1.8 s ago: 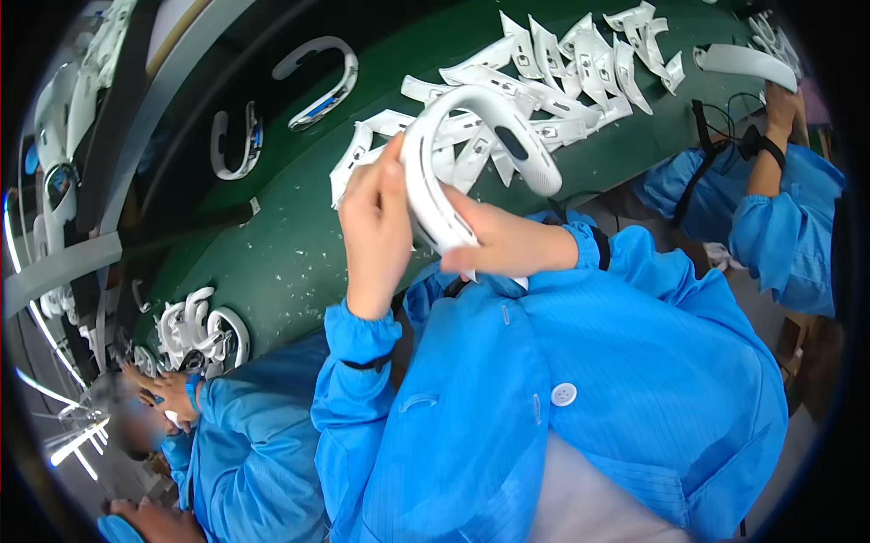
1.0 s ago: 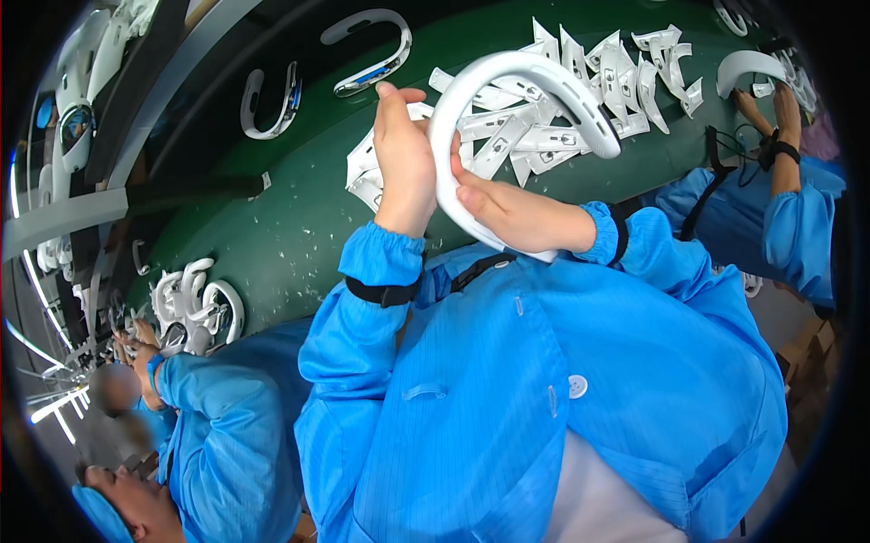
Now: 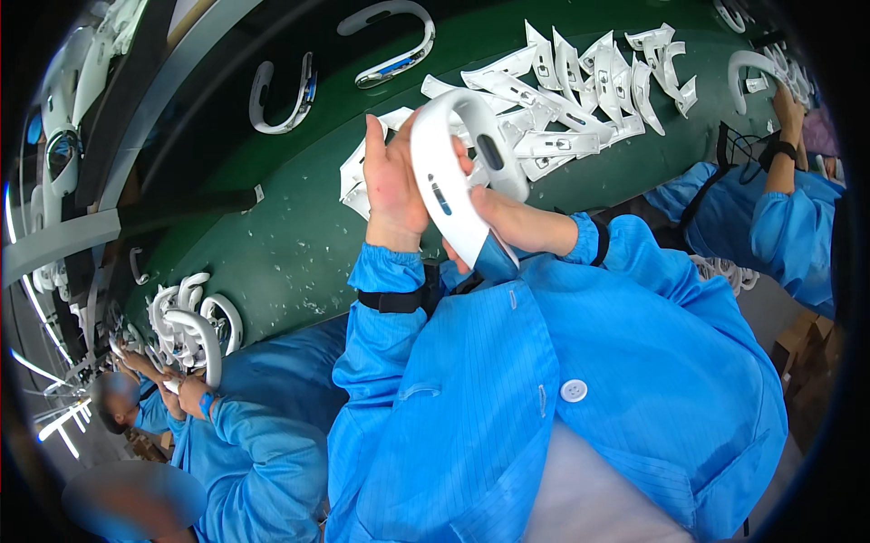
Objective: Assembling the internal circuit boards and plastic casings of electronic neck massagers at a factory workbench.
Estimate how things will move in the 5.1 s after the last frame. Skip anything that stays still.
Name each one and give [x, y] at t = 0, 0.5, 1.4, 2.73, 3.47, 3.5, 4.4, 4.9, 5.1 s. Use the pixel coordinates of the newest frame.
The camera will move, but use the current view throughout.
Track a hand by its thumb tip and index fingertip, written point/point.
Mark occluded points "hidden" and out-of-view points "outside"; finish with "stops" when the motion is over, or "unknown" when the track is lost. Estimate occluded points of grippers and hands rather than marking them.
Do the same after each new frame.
white U-shaped neck massager: [442, 115] [420, 116] [402, 146] [412, 69] outside outside outside outside outside
white U-shaped neck massager: [426, 27] [426, 27] [426, 27] [426, 27] [426, 27] [426, 27] [426, 27] [426, 27] [203, 276]
left hand: [369, 116]/[437, 107] [370, 127]/[427, 107] [367, 126]/[411, 125] [411, 64]/[465, 82] [420, 114]/[449, 123] [420, 116]/[451, 126] [381, 223]/[395, 220] [279, 252]/[287, 248] [266, 226]/[269, 255]
right hand: [467, 192]/[450, 244] [489, 126]/[450, 154] [464, 121]/[450, 125] [513, 118]/[478, 121] outside/[560, 4] outside/[566, 5] outside [501, 7]/[495, 13] [483, 38]/[474, 44]

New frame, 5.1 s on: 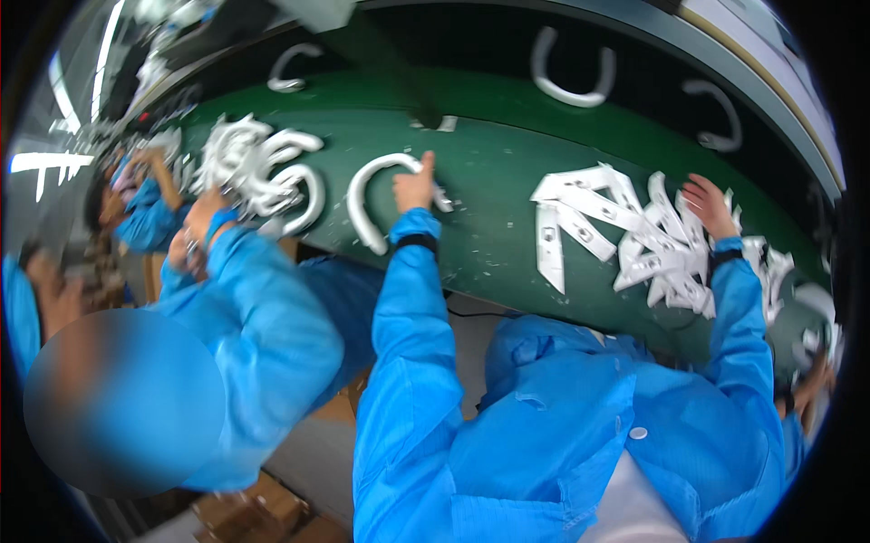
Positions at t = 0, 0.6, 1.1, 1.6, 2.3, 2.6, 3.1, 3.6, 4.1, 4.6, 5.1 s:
white U-shaped neck massager: [383, 163] [455, 215] [514, 139] [527, 120] [529, 118] [522, 118] [525, 113] [507, 106] [504, 116] [504, 118] [524, 181]
left hand: [430, 157]/[402, 180] [449, 202]/[501, 205] [652, 322]/[641, 240] [708, 334]/[683, 238] [715, 306]/[687, 220] [711, 316]/[685, 223] [706, 323]/[681, 225] [713, 315]/[677, 214] [709, 312]/[677, 217] [714, 325]/[682, 228] [645, 251]/[665, 229]
right hand: [702, 180]/[691, 175] [588, 254]/[579, 251] [659, 293]/[648, 286] [694, 288]/[685, 281] [700, 272]/[691, 264] [702, 274]/[693, 268] [703, 280]/[694, 273] [704, 273]/[703, 265] [708, 283]/[704, 271] [702, 282]/[704, 276] [644, 297]/[642, 289]

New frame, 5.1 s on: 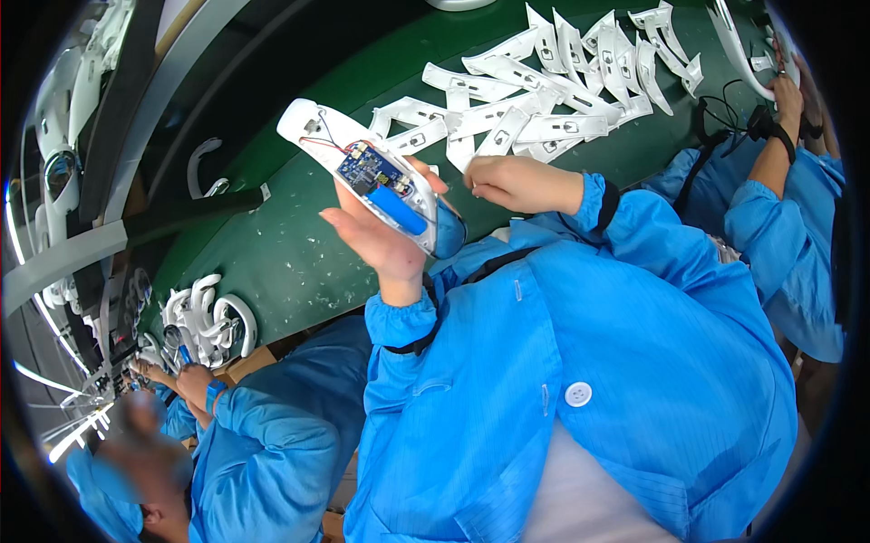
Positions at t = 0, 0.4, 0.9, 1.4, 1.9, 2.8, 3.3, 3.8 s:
white U-shaped neck massager: [360, 170] [366, 172] [392, 164] [387, 180] [380, 204] [382, 203] [360, 222] [381, 219]
left hand: [311, 216]/[372, 145] [306, 206]/[378, 140] [325, 203]/[399, 131] [319, 219]/[397, 149] [301, 217]/[372, 167] [305, 201]/[380, 153] [290, 231]/[360, 183] [309, 219]/[379, 176]
right hand: [480, 193]/[474, 187] [502, 162]/[487, 155] [438, 185]/[426, 167] [472, 155]/[450, 126] [442, 252]/[423, 221] [433, 153]/[426, 127] [419, 164]/[420, 144] [424, 103]/[405, 80]

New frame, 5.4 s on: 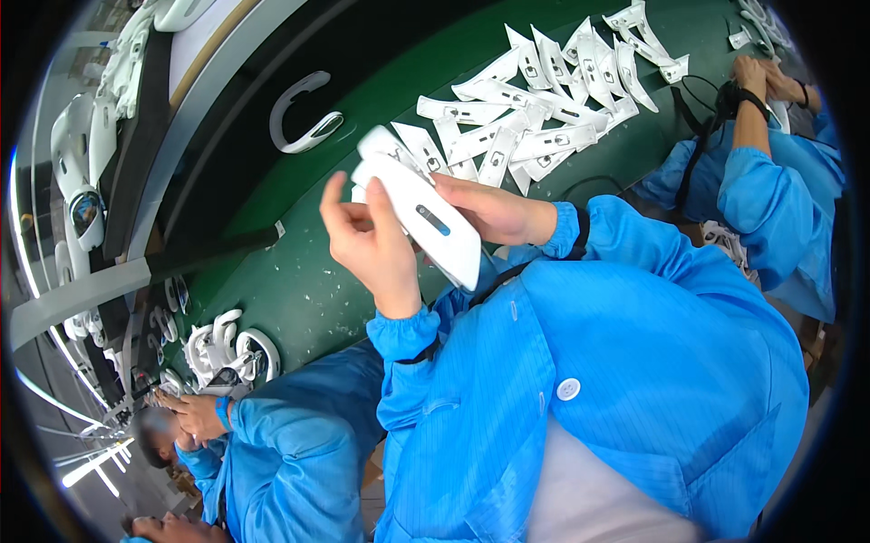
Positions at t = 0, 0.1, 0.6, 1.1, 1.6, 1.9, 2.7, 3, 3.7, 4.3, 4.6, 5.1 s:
white U-shaped neck massager: [394, 156] [408, 169] [417, 155] [419, 125] [417, 113] [423, 108] [417, 113] [391, 101] [383, 120] [413, 118] [425, 113] [420, 121]
white slotted plastic cover: [424, 217] [432, 222] [408, 234] [419, 197] [411, 191] [427, 187] [420, 206] [397, 198] hidden hidden hidden hidden
left hand: [376, 179]/[346, 175] [426, 199]/[382, 186] [432, 238]/[372, 202] [442, 213]/[392, 183] [439, 208]/[383, 182] [445, 205]/[393, 175] [443, 213]/[388, 171] [425, 213]/[356, 173] [345, 162]/[377, 159] [329, 153]/[399, 146] [347, 136]/[406, 138] [363, 129]/[407, 136]
right hand: [438, 182]/[405, 188] [431, 185]/[402, 184] [441, 171]/[415, 197] [435, 183]/[408, 212] [434, 181]/[399, 194] [446, 180]/[408, 184] [458, 194]/[411, 194] [434, 193]/[383, 170] [447, 280]/[393, 203] [439, 234]/[437, 249] [442, 223]/[437, 242] [446, 216]/[442, 253]

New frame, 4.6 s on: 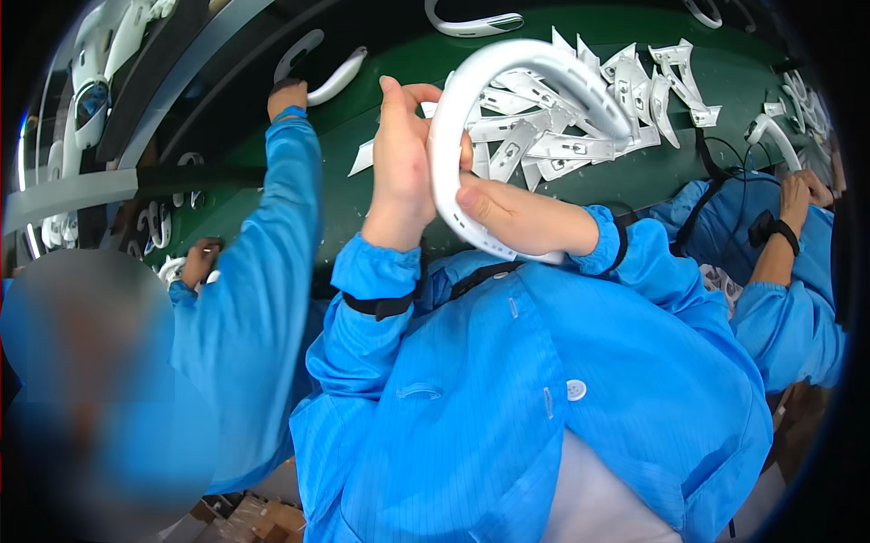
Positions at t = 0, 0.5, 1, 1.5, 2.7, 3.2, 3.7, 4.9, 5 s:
white U-shaped neck massager: [469, 79] [460, 87] [439, 98] [445, 108] [430, 132] [373, 164] [278, 234] [205, 266] [203, 266]
left hand: [385, 79]/[442, 98] [401, 78]/[442, 99] [344, 126]/[410, 114] [367, 113]/[426, 105] [370, 159]/[400, 145] [344, 160]/[411, 147] [293, 223]/[340, 199] [242, 236]/[275, 235] [236, 238]/[268, 233]
right hand: [457, 191]/[444, 212] [463, 185]/[446, 224] [454, 195]/[438, 219] [479, 177]/[448, 219] [461, 197]/[437, 221] [445, 168]/[438, 209] [334, 199]/[329, 212] [292, 233]/[283, 242] [292, 229]/[285, 237]

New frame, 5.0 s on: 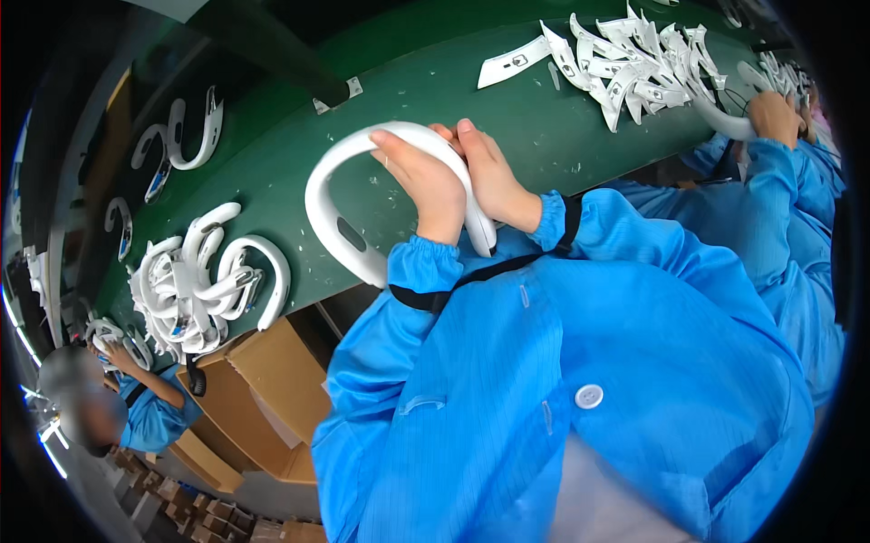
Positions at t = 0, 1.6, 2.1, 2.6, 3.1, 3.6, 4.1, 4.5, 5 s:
white U-shaped neck massager: [370, 140] [407, 30] outside stops
white U-shaped neck massager: [162, 141] [162, 141] [162, 141] [167, 140] [171, 139] [128, 274] [149, 219] [106, 327] [111, 367]
left hand: [369, 130]/[418, 130] [329, 230]/[352, 215] [258, 209]/[277, 203] [225, 117]/[209, 111] [195, 138]/[194, 141] [183, 235]/[235, 181] [235, 267]/[266, 174] [247, 299]/[237, 197] [214, 331]/[228, 235]
right hand: [460, 125]/[431, 142] [489, 80]/[486, 96] [449, 18]/[447, 30] [563, 293]/[552, 292] [501, 229]/[494, 230] [225, 225]/[218, 192] [325, 208]/[319, 203] [304, 229]/[297, 224] [259, 258]/[260, 255]

